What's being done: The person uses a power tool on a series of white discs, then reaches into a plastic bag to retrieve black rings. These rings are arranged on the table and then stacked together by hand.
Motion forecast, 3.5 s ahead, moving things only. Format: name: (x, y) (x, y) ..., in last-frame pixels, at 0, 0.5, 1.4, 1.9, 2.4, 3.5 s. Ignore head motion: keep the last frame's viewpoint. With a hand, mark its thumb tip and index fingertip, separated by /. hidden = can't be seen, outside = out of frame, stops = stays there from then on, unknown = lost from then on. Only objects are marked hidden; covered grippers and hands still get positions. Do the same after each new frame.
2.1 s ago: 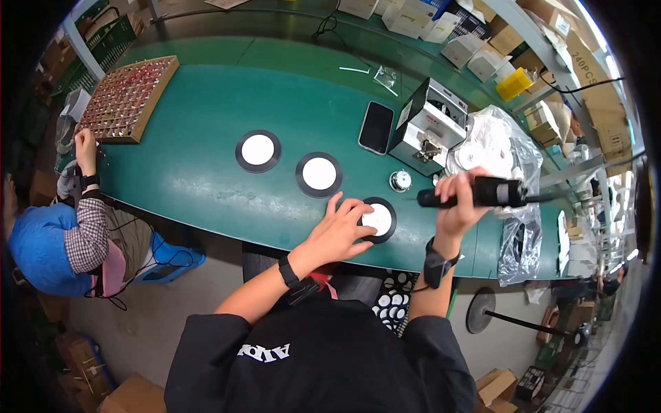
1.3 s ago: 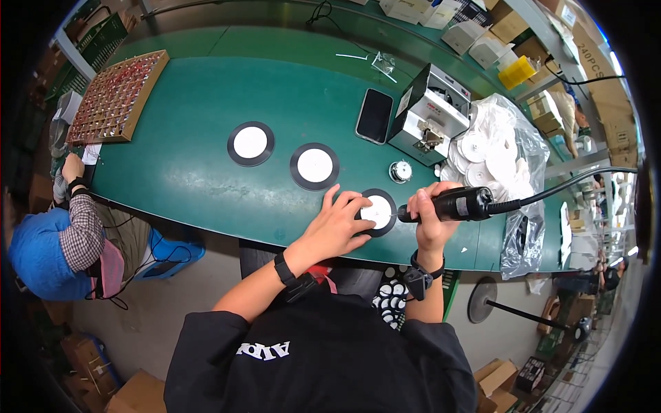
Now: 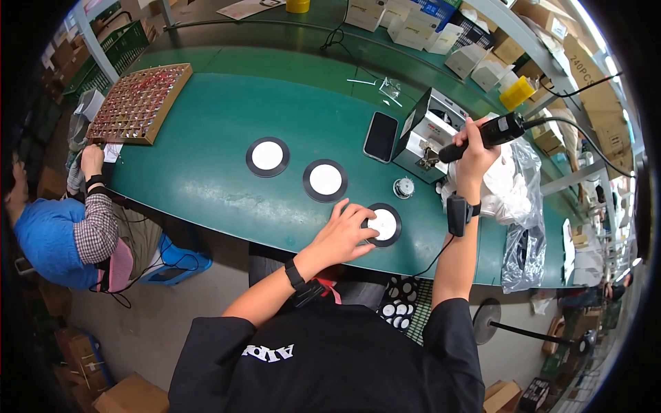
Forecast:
black electric screwdriver: (483, 136) (460, 219) (482, 258) (503, 233) (480, 154) (440, 224)
white disc with black ring: (325, 180) (325, 180) (325, 180) (328, 182) (366, 221) (367, 220)
left hand: (370, 248)/(375, 235) (369, 247)/(374, 236) (375, 257)/(384, 246) (336, 212)/(335, 194) (355, 245)/(362, 232) (363, 247)/(369, 230)
right hand: (467, 119)/(475, 121) (439, 203)/(450, 196) (479, 244)/(490, 234) (501, 216)/(515, 203) (465, 138)/(475, 137) (412, 213)/(426, 202)

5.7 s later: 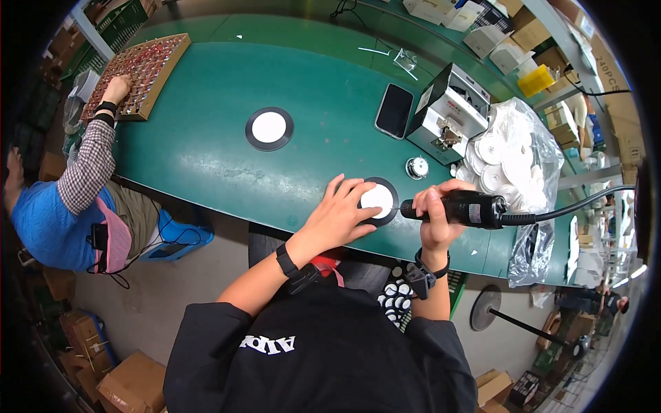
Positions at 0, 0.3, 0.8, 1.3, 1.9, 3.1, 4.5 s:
black electric screwdriver: (458, 209) (455, 209) (459, 209) (462, 217) (459, 227) (453, 215) (459, 199)
right hand: (428, 192)/(447, 182) (429, 191)/(443, 183) (433, 193)/(448, 180) (438, 201)/(452, 188) (439, 213)/(452, 199) (420, 196)/(442, 187) (434, 184)/(447, 183)

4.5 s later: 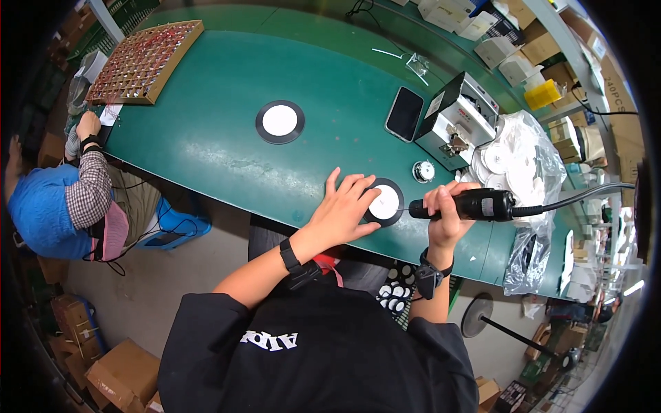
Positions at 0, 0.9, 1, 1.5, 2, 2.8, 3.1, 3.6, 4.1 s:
black electric screwdriver: (465, 205) (513, 129) (507, 140) (469, 214) (464, 214) (510, 124) (481, 210) (465, 201) (468, 206)
left hand: (374, 225)/(378, 192) (374, 228)/(381, 217) (373, 231)/(381, 218) (377, 231)/(387, 215) (380, 230)/(389, 215) (377, 230)/(388, 218) (379, 231)/(388, 216) (381, 231)/(389, 216) (395, 227)/(404, 202)
right hand: (441, 189)/(454, 189) (499, 108)/(507, 109) (494, 122)/(501, 121) (442, 197)/(456, 186) (435, 198)/(451, 197) (493, 110)/(503, 112) (463, 190)/(475, 185) (435, 188)/(451, 186) (442, 189)/(458, 174)

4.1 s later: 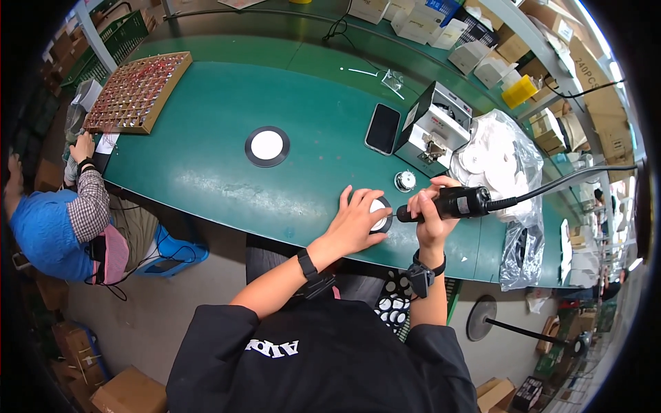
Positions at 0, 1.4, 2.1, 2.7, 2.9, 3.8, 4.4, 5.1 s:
black electric screwdriver: (447, 205) (498, 142) (458, 202) (450, 198) (452, 201) (494, 276) (482, 128) (440, 225)
white disc with black ring: (266, 146) (266, 146) (266, 146) (266, 146) (266, 146) (266, 146) (366, 208) (368, 213)
left hand: (383, 237)/(389, 212) (375, 232)/(383, 220) (376, 232)/(380, 226) unknown
right hand: (421, 193)/(435, 177) (476, 124)/(486, 115) (434, 185)/(447, 175) (426, 185)/(438, 186) (427, 186)/(440, 188) (488, 265)/(509, 246) (466, 113)/(476, 114) (412, 212)/(425, 200)

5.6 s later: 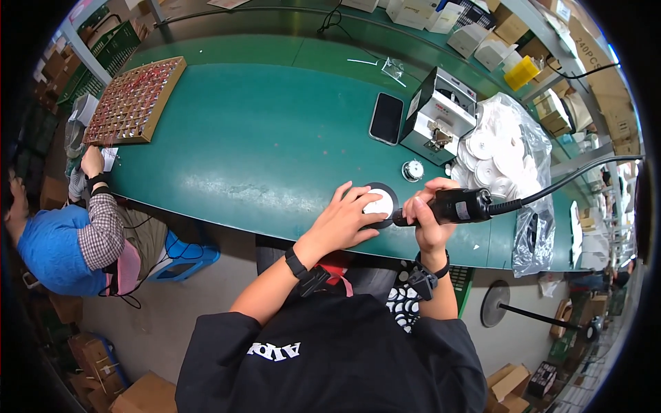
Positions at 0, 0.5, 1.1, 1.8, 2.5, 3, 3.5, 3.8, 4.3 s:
black electric screwdriver: (446, 209) (442, 203) (436, 210) (491, 115) (455, 206) (457, 208) (452, 198) (477, 181) (488, 125)
white disc with black ring: (377, 204) (377, 205) (377, 204) (382, 207) hidden hidden (384, 205) (385, 208) (393, 210)
right hand: (414, 199)/(431, 186) (405, 198)/(422, 177) (397, 202)/(414, 198) (474, 96)/(483, 100) (427, 193)/(444, 183) (426, 195)/(443, 185) (419, 191)/(435, 189) (459, 170)/(465, 156) (471, 109)/(478, 111)

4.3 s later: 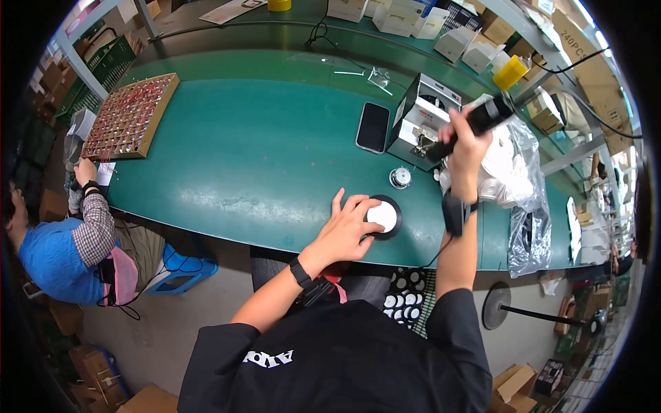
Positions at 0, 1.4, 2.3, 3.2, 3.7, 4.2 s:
black electric screwdriver: (472, 126) (497, 132) (458, 197) (485, 214) (491, 234) (452, 169)
left hand: (373, 244)/(380, 230) (373, 237)/(381, 225) (375, 237)/(382, 225) (373, 237)/(379, 226) (386, 272)/(401, 257) (343, 240)/(349, 225)
right hand: (455, 111)/(462, 113) (481, 111)/(491, 104) (433, 184)/(445, 176) (468, 199)/(481, 188) (480, 220)/(489, 212) (515, 209)/(505, 206)

